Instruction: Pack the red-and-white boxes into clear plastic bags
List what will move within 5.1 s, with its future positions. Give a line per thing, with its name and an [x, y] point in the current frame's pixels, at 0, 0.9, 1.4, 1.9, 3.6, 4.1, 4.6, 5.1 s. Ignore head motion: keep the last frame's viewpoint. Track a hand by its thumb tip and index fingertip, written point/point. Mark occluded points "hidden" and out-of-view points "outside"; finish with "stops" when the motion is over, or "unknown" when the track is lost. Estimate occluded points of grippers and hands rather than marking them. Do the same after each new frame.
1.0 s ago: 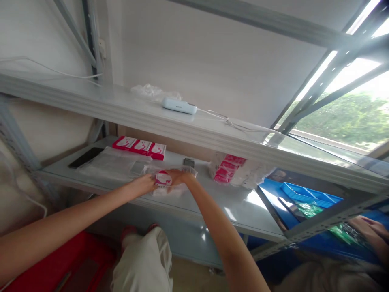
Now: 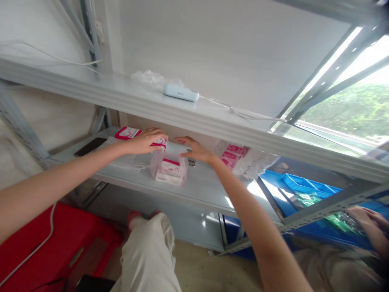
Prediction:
red-and-white box: [170, 171] [170, 171] [170, 171] [170, 171] [175, 178] stops
clear plastic bag: [170, 165] [169, 170] [170, 171] [170, 170] [176, 176] [174, 177] stops
left hand: [160, 147]/[164, 141] [179, 155]/[178, 160] [183, 158]/[182, 160] [171, 154]/[174, 157] [178, 167]/[177, 168] [179, 163]/[179, 164] [158, 166]/[164, 168] [148, 175]/[144, 174]
right hand: [182, 159]/[180, 144] [177, 152]/[176, 160] unknown

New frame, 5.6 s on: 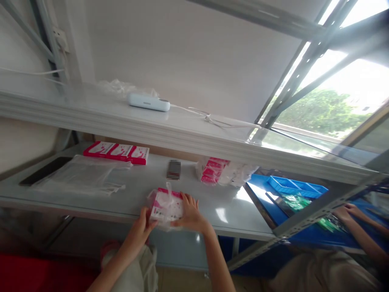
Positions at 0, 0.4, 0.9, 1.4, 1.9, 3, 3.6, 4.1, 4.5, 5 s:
red-and-white box: [167, 208] [198, 194] [196, 192] [189, 179] [191, 173] [195, 171] [192, 171] [193, 172] [192, 171] [188, 170]
clear plastic bag: [166, 206] [198, 192] [196, 189] [190, 178] [191, 171] [195, 170] [192, 169] [192, 170] [191, 168] [187, 168]
small gray handheld device: [174, 169] [174, 169] [173, 170] [168, 168] stops
left hand: [155, 220]/[150, 216] [175, 191]/[167, 178] [179, 178]/[167, 166] [168, 176]/[155, 165] [172, 175]/[161, 167] [182, 178]/[183, 178] [180, 177]/[183, 179] [180, 176]/[184, 178] [181, 176]/[182, 175] [176, 181]/[179, 171]
right hand: [169, 227]/[179, 192] [194, 198]/[217, 195] [195, 201]/[212, 192] [190, 190]/[199, 179] [192, 181]/[202, 175] [200, 182]/[201, 178] [200, 184]/[200, 179] [200, 185]/[201, 180] [199, 185]/[201, 180] [200, 181]/[200, 178]

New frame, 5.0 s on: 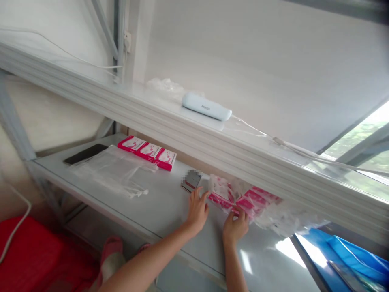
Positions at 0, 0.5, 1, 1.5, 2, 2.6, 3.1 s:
clear plastic bag: hidden [111, 169] [119, 171] [134, 178] [168, 218] [178, 244] [175, 232]
left hand: [204, 201]/[209, 190] [114, 191]/[118, 192] [105, 176]/[104, 176] [121, 174]/[122, 171] [103, 221]/[107, 201] [131, 251]/[146, 245] [123, 270]/[150, 250]
right hand: [234, 211]/[233, 206] [220, 214]/[215, 210] [214, 226]/[208, 223] [172, 214]/[173, 190] [177, 236]/[182, 236] [184, 242]/[186, 241] [205, 235]/[200, 227]

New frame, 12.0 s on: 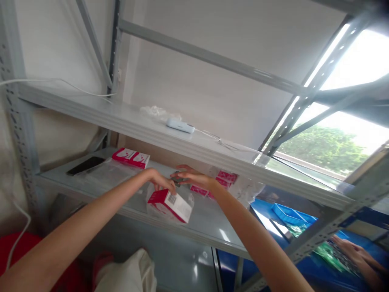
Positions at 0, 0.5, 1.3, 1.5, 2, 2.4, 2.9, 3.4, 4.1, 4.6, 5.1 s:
red-and-white box: [171, 205] [160, 207] [165, 210] [171, 201] [178, 196] [151, 199] [160, 203] [165, 202] [169, 200] [174, 197] [173, 196]
clear plastic bag: [167, 207] [167, 207] [167, 207] [167, 207] [170, 224] [172, 216] [149, 202] [160, 204] [165, 203] [170, 201] [170, 202]
left hand: [175, 194]/[177, 192] [178, 180]/[179, 179] [154, 195]/[157, 184] [151, 191]/[150, 185] [155, 199]/[155, 199] [146, 191]/[144, 194] [141, 185]/[138, 188] unknown
right hand: [179, 175]/[174, 167] [162, 205]/[166, 189] [168, 212]/[169, 194] [175, 203]/[178, 190] [179, 201]/[189, 187] [155, 212]/[160, 195] [169, 210]/[161, 199] [172, 209]/[165, 195] [186, 211]/[186, 195] [186, 212]/[181, 201] [190, 210]/[181, 204]

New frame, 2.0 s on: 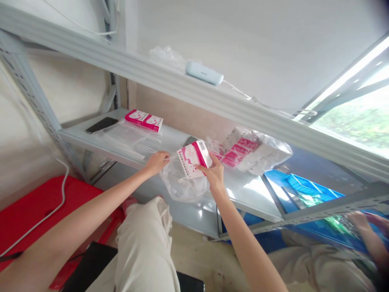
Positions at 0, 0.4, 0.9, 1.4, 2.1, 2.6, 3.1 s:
red-and-white box: [194, 158] [168, 160] [176, 164] [181, 164] [184, 162] [190, 160] [188, 159]
clear plastic bag: [184, 182] [186, 176] [165, 162] [175, 165] [179, 165] [184, 163] [184, 164]
left hand: [170, 160]/[170, 161] [162, 152]/[159, 155] [157, 146]/[153, 149] unknown
right hand: [196, 163]/[206, 151] [172, 171]/[176, 156] [185, 170]/[177, 160] [187, 170]/[181, 158] [201, 173]/[201, 159] [200, 174]/[195, 164] [207, 172]/[198, 167]

